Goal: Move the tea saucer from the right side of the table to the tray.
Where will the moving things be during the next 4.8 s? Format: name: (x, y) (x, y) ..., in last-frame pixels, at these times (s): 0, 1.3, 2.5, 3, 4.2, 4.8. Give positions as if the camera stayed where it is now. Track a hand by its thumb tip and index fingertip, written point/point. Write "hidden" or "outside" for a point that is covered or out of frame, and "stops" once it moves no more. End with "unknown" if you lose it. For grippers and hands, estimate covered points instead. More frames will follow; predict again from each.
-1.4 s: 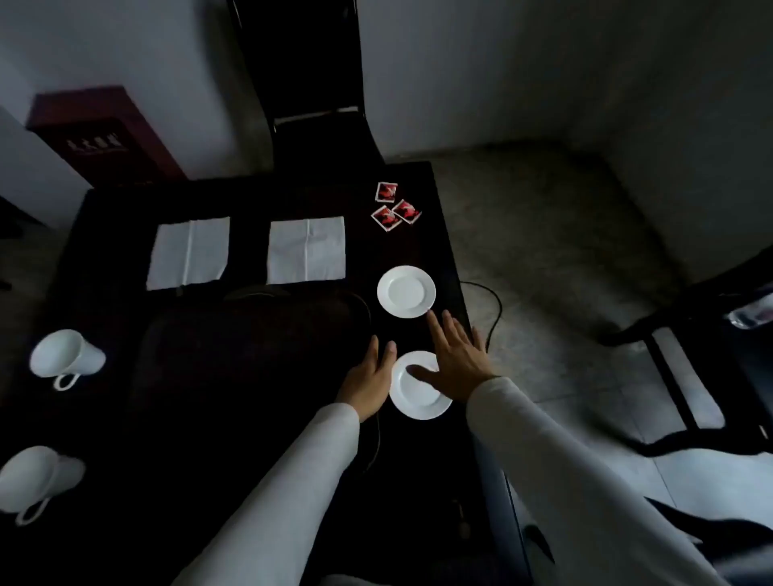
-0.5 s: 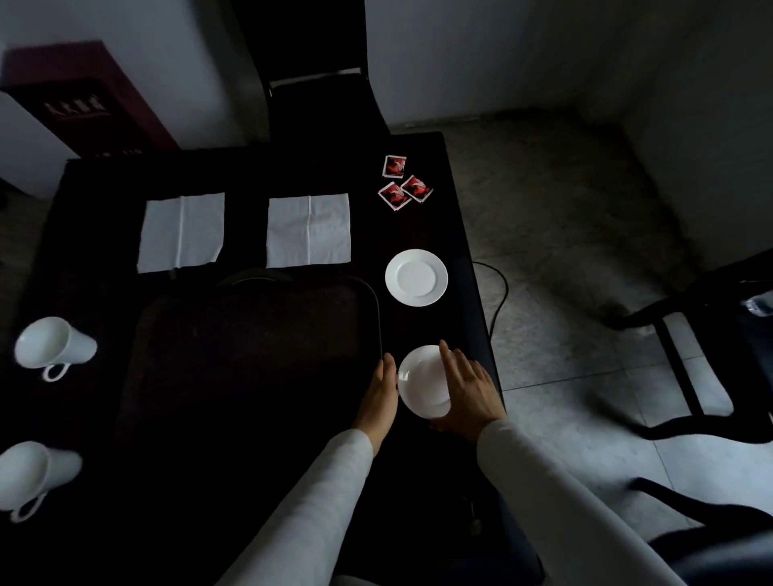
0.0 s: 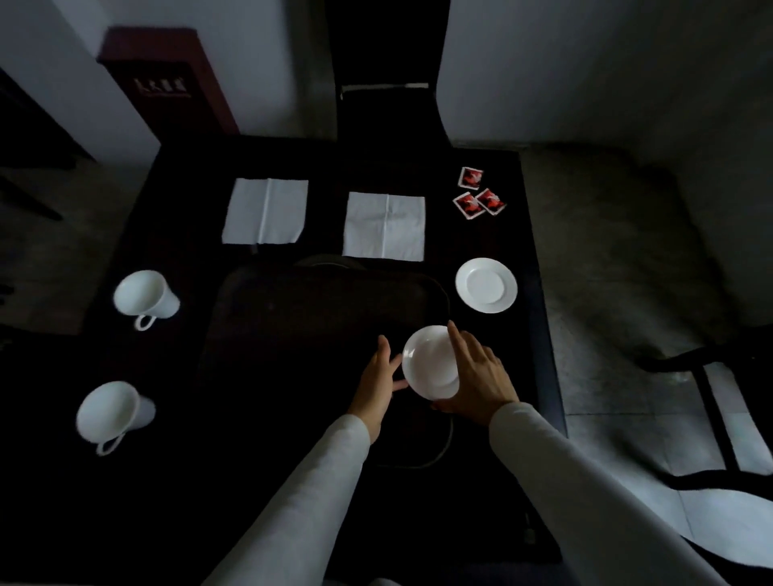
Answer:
white saucer: (435, 362) (264, 316) stops
white saucer: (486, 285) (486, 285) (486, 285) (485, 285) (479, 308) (428, 327)
left hand: (381, 335)/(386, 342) (203, 304)/(217, 310) (436, 286)/(435, 294) (468, 277)/(458, 289) (449, 296)/(445, 307) (389, 323)/(392, 331)
right hand: (429, 404)/(453, 320) (258, 354)/(287, 277) (460, 320)/(490, 259) (481, 317)/(503, 250) (473, 337)/(503, 272) (415, 362)/(447, 291)

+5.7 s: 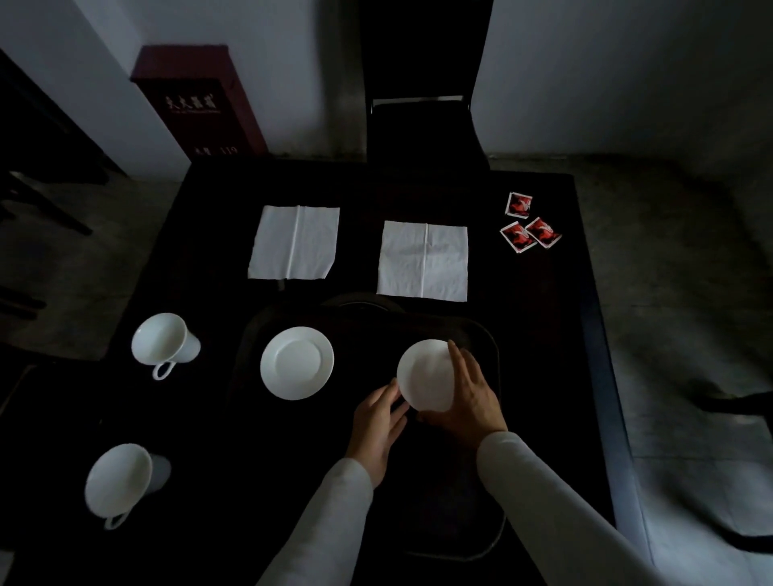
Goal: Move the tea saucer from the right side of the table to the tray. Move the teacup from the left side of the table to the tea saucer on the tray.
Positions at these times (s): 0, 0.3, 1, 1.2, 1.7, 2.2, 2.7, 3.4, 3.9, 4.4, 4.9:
white teacup: (124, 480) (124, 480) (124, 480) (124, 480) (124, 480) (132, 475) (132, 477) (211, 442) (273, 388) (279, 360) (284, 359)
left hand: (396, 384)/(402, 380) (399, 383)/(397, 378) (363, 422)/(363, 408) (314, 422)/(315, 407) (79, 454)/(93, 441) (76, 479)/(97, 471) (93, 485)/(116, 476) (177, 452)/(194, 438) (244, 395)/(258, 382) (252, 366)/(269, 359) (257, 363)/(272, 356)
right hand: (417, 415)/(452, 339) (420, 413)/(454, 337) (411, 421)/(440, 366) (356, 426)/(380, 371) (173, 465)/(193, 418) (142, 476)/(157, 456) (141, 478)/(134, 465) (226, 440)/(214, 430) (294, 382)/(284, 383) (306, 356)/(289, 361) (313, 350)/(298, 358)

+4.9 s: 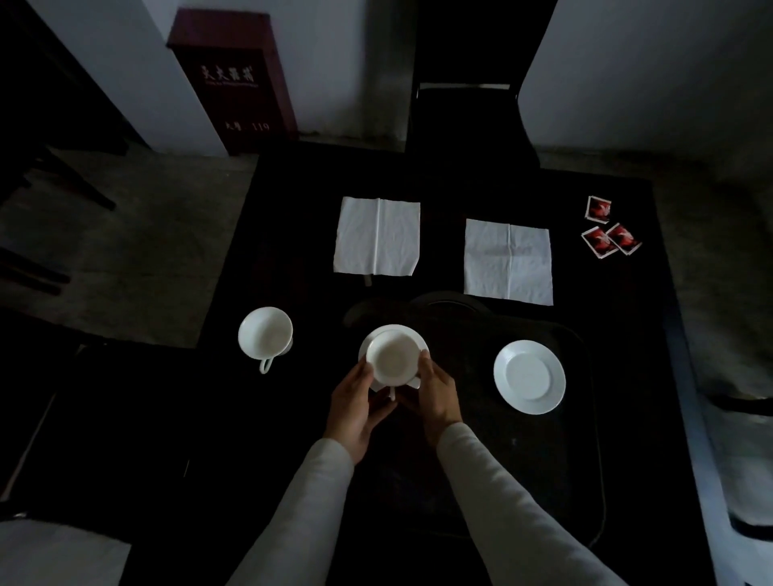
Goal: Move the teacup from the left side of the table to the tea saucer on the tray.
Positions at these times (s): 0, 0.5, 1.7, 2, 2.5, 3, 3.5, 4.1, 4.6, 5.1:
white teacup: (266, 333) (266, 333) (266, 333) (267, 334) (275, 334) (367, 349) (503, 376) (535, 375) (540, 372) (542, 375)
left hand: (373, 362)/(381, 355) (372, 360)/(381, 353) (221, 357)/(231, 348) (240, 333)/(256, 332) (242, 344)/(256, 333) (341, 366)/(343, 346) (484, 391)/(484, 373) (524, 386)/(526, 372) (530, 381)/(527, 367) (531, 381)/(537, 370)
right hand: (424, 351)/(404, 357) (424, 350)/(405, 356) (323, 330)/(322, 325) (286, 335)/(278, 332) (293, 338)/(290, 330) (396, 354)/(387, 348) (535, 386)/(523, 378) (565, 385)/(551, 379) (570, 380)/(561, 374) (576, 382)/(566, 370)

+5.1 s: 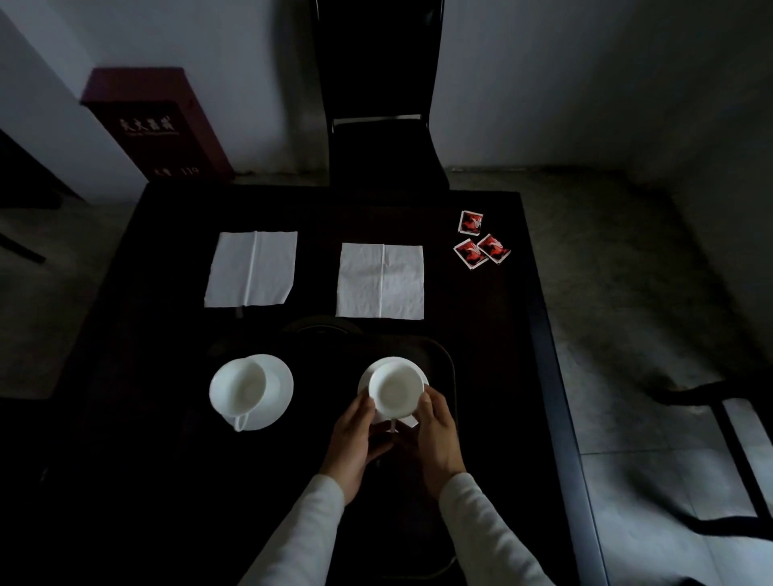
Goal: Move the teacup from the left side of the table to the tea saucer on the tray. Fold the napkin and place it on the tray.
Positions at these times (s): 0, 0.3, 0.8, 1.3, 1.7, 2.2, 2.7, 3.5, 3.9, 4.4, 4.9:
white paper napkin: (380, 280) (380, 280) (380, 280) (380, 280) (384, 280) (358, 279) (356, 280) (379, 271) (359, 291) (261, 488) (220, 518)
left hand: (373, 398)/(383, 386) (373, 402)/(383, 390) (342, 356)/(349, 353) (396, 278)/(397, 262) (389, 273)/(390, 265) (350, 257)/(353, 259) (346, 268)/(342, 257) (365, 267)/(380, 253) (343, 241)/(358, 258) (210, 480)/(227, 463) (164, 529)/(164, 512)
right hand: (421, 394)/(412, 384) (421, 394)/(409, 385) (457, 349)/(444, 359) (418, 277)/(423, 292) (404, 273)/(411, 274) (355, 264)/(362, 264) (364, 271)/(369, 280) (379, 255)/(377, 256) (417, 267)/(394, 267) (314, 443)/(311, 450) (273, 496)/(273, 500)

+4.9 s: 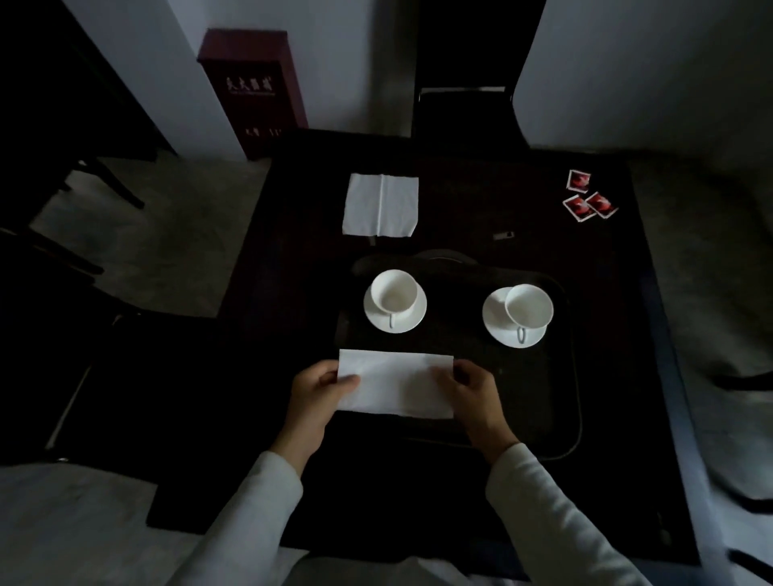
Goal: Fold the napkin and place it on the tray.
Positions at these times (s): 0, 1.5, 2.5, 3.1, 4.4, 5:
left hand: (357, 382)/(355, 372) (346, 378)/(342, 370) (284, 402)/(288, 401) (328, 235)/(329, 232) (393, 197)/(393, 194) (372, 190)/(376, 189)
right hand: (437, 371)/(435, 376) (432, 376)/(432, 374) (457, 392)/(453, 390) (450, 222)/(447, 221) (400, 194)/(399, 196) (407, 195)/(422, 194)

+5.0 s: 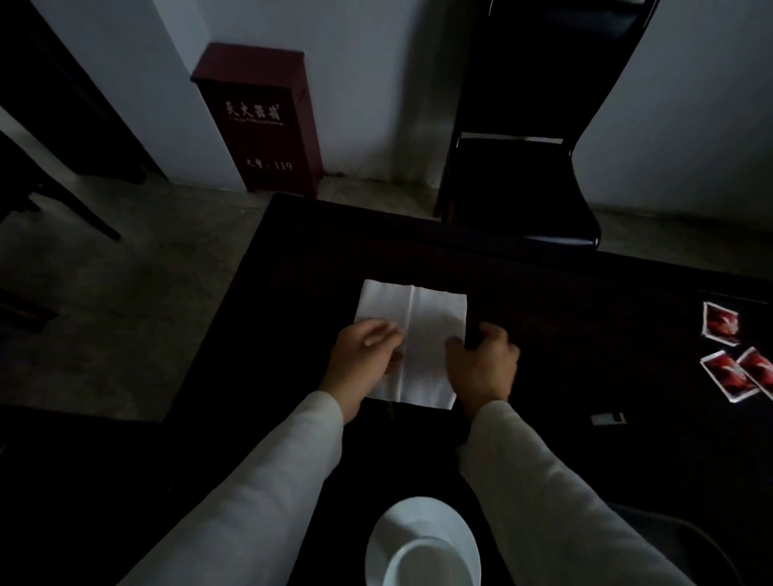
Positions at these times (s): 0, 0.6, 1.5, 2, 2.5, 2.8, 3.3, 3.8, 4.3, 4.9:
white paper napkin: (408, 343) (401, 337) (371, 336) (379, 310) (441, 320) (498, 311) hidden hidden outside outside
left hand: (397, 331)/(404, 330) (427, 329)/(434, 329) (356, 340)/(347, 310) (393, 353)/(376, 304) (409, 323)/(427, 291) (486, 289)/(510, 237) unknown
right hand: (453, 337)/(475, 329) (426, 334)/(427, 340) (388, 332)/(390, 344) (373, 320)/(377, 326) (424, 300)/(420, 305) (521, 301)/(524, 326) unknown

